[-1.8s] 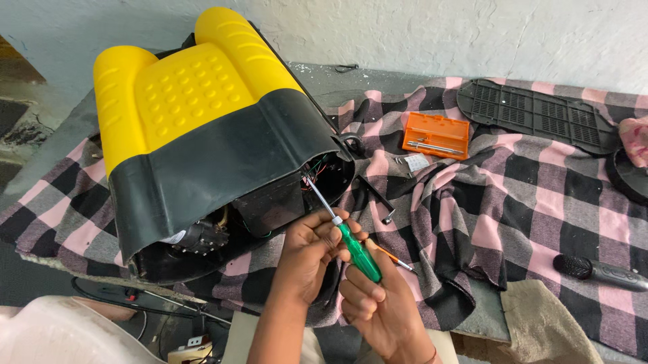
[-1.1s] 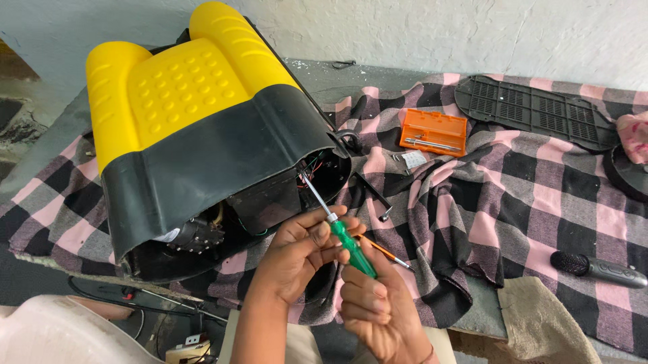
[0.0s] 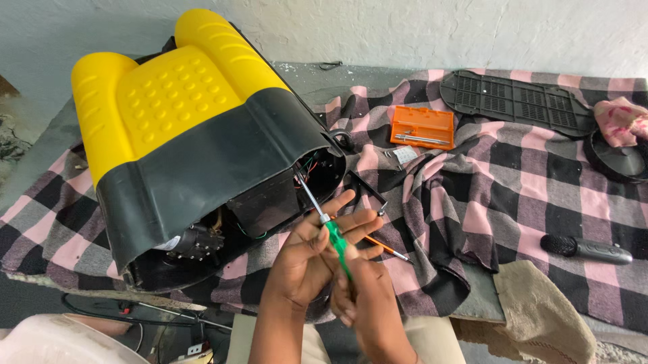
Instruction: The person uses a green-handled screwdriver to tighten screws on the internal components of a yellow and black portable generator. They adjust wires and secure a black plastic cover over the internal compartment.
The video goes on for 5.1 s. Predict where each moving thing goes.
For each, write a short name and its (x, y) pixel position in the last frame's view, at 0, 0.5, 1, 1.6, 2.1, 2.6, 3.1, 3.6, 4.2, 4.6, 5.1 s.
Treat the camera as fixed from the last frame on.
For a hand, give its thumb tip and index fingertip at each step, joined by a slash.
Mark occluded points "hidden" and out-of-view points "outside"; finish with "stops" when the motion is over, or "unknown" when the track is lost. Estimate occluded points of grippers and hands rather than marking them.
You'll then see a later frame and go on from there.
left hand: (324, 230)/(349, 201) (327, 229)/(340, 212) (328, 229)/(330, 213) (332, 222)/(339, 205) (321, 218)/(328, 202) (326, 219)/(328, 204) (310, 206)/(331, 201) (312, 210)/(325, 206) (316, 208)/(328, 202) (313, 208)/(325, 202) (334, 231)/(358, 212)
right hand: (346, 254)/(338, 277) (336, 274)/(361, 250) (328, 284)/(349, 244) (367, 250)/(341, 271) (340, 280)/(358, 244) (340, 272)/(356, 265) (359, 257)/(344, 276) (344, 265)/(325, 282) (338, 276)/(355, 273) (355, 260)/(335, 289) (365, 257)/(342, 280)

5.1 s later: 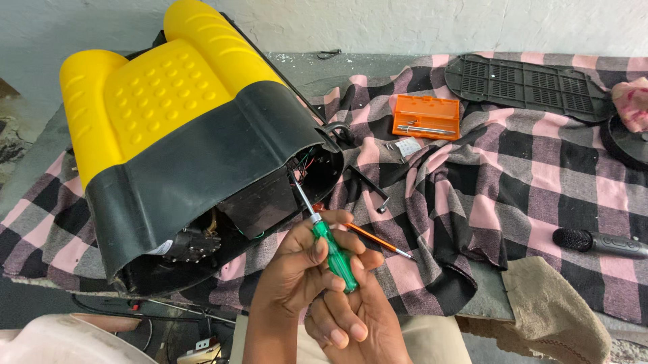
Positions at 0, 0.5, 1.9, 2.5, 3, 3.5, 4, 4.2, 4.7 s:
green-handled screwdriver: (321, 229) (318, 224) (330, 230) (325, 231) (331, 228) (336, 222) (333, 225) (327, 225) (327, 227)
left hand: (326, 237)/(352, 215) (329, 247)/(337, 222) (326, 220)/(337, 198) (310, 208)/(317, 204) (311, 207)/(325, 203) (313, 208)/(328, 206) (315, 210)/(322, 203) (309, 211)/(317, 203) (308, 208)/(317, 203)
right hand: (361, 262)/(337, 287) (355, 258)/(327, 281) (350, 267)/(338, 282) (328, 291)/(349, 266) (338, 276)/(352, 282) (364, 246)/(352, 280) (335, 284)/(351, 270) (337, 287)/(354, 258) (337, 282)/(353, 261)

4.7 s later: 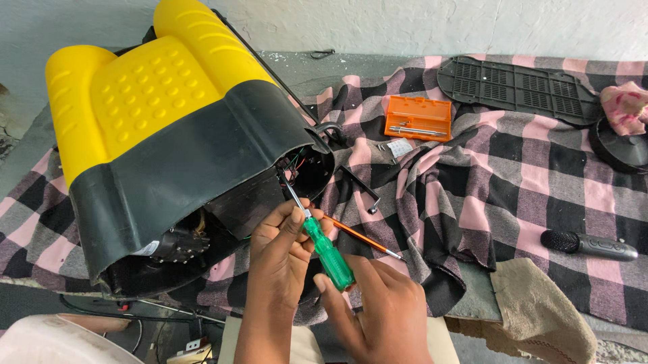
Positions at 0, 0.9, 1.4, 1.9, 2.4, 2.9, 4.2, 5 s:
green-handled screwdriver: (313, 227) (313, 227) (317, 222) (349, 232) (412, 192) stops
black plastic bracket: (360, 183) (360, 183) (360, 183) (360, 183) (360, 183) (360, 186) (362, 193) (372, 214)
left hand: (296, 208)/(305, 202) (292, 204)/(314, 201) (295, 205)/(314, 201) (346, 220)/(353, 226) (338, 211)/(344, 206) (344, 217)/(347, 207) (346, 216)/(339, 200) (319, 201)/(331, 194)
right hand: (323, 282)/(340, 261) (348, 259)/(332, 295) (355, 250)/(331, 285) (347, 260)/(356, 248) (404, 213)/(427, 188) (369, 224)/(370, 205) (381, 226)/(382, 207) (403, 215)/(402, 203)

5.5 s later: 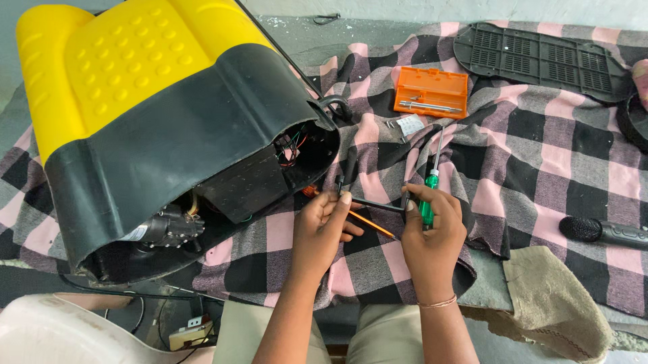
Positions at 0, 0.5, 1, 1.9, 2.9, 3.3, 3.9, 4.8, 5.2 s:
black plastic bracket: (373, 204) (371, 207) (368, 208) (360, 209) (323, 223) (266, 237) (260, 240) (253, 214) (256, 211)
left hand: (346, 195)/(353, 202) (345, 196)/(352, 201) (344, 205)/(353, 201) (320, 188)/(356, 202) (292, 214)/(308, 208) (276, 232)/(243, 217) (227, 241)/(214, 230) (231, 215)/(209, 205) (216, 230)/(211, 208)
right hand: (412, 204)/(411, 189) (412, 207)/(410, 191) (413, 203)/(414, 194) (401, 205)/(402, 187) (359, 215)/(361, 198) (292, 240)/(307, 219) (287, 221)/(293, 208) (282, 205)/(290, 195) (282, 213)/(291, 197)

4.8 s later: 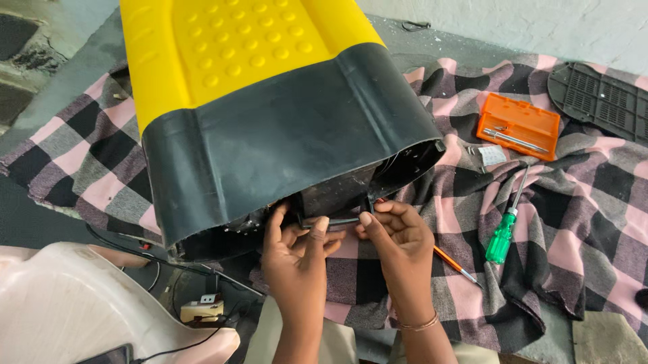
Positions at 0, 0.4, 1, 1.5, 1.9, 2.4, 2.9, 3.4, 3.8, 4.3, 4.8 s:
black plastic bracket: (336, 220) (339, 217) (331, 221) (332, 218) (330, 217) (329, 215) (331, 213) (330, 210) (333, 211) (338, 210) (329, 209)
left hand: (323, 219)/(290, 201) (298, 230)/(295, 206) (303, 220)/(302, 226) (302, 218)/(305, 221) (296, 211)/(309, 228) (295, 209)/(308, 218) (303, 213)/(311, 219) (313, 213)/(308, 226) (313, 212)/(313, 214) (321, 215)/(313, 204) (293, 218)/(283, 211)
right hand: (368, 217)/(375, 208) (364, 224)/(375, 209) (357, 224)/(373, 204) (352, 225)/(371, 207) (351, 225)/(367, 209) (356, 218)/(372, 200) (357, 220)/(368, 201) (361, 212)/(367, 195) (357, 209)/(369, 188) (368, 207)/(379, 190) (371, 197)/(375, 189)

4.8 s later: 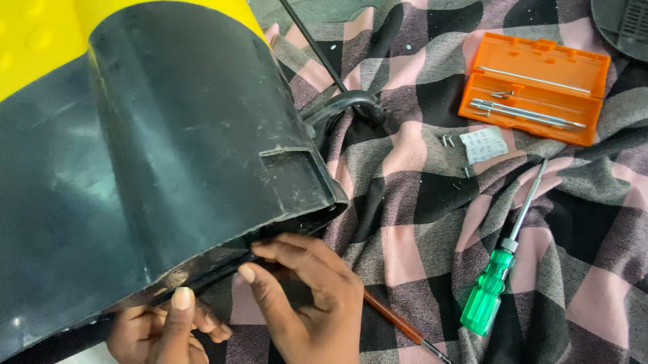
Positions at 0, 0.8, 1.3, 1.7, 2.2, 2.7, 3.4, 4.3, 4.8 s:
black plastic bracket: (215, 275) (217, 336) (221, 317) (210, 284) (202, 283) (214, 294) (212, 294) (198, 286) (209, 280)
left hand: (183, 280)/(178, 266) (184, 300)/(188, 298) (192, 296)/(163, 260) (180, 310)/(177, 271) (156, 309)/(153, 300) (167, 306)/(124, 300) (200, 319)/(159, 287) (172, 303)/(141, 293) (181, 294)/(166, 281)
right hand: (250, 270)/(263, 251) (259, 267)/(293, 209) (245, 347)/(273, 233) (250, 286)/(272, 228) (253, 270)/(266, 241) (260, 262)/(273, 250) (254, 262)/(264, 252) (237, 274)/(253, 248) (248, 267)/(265, 244)

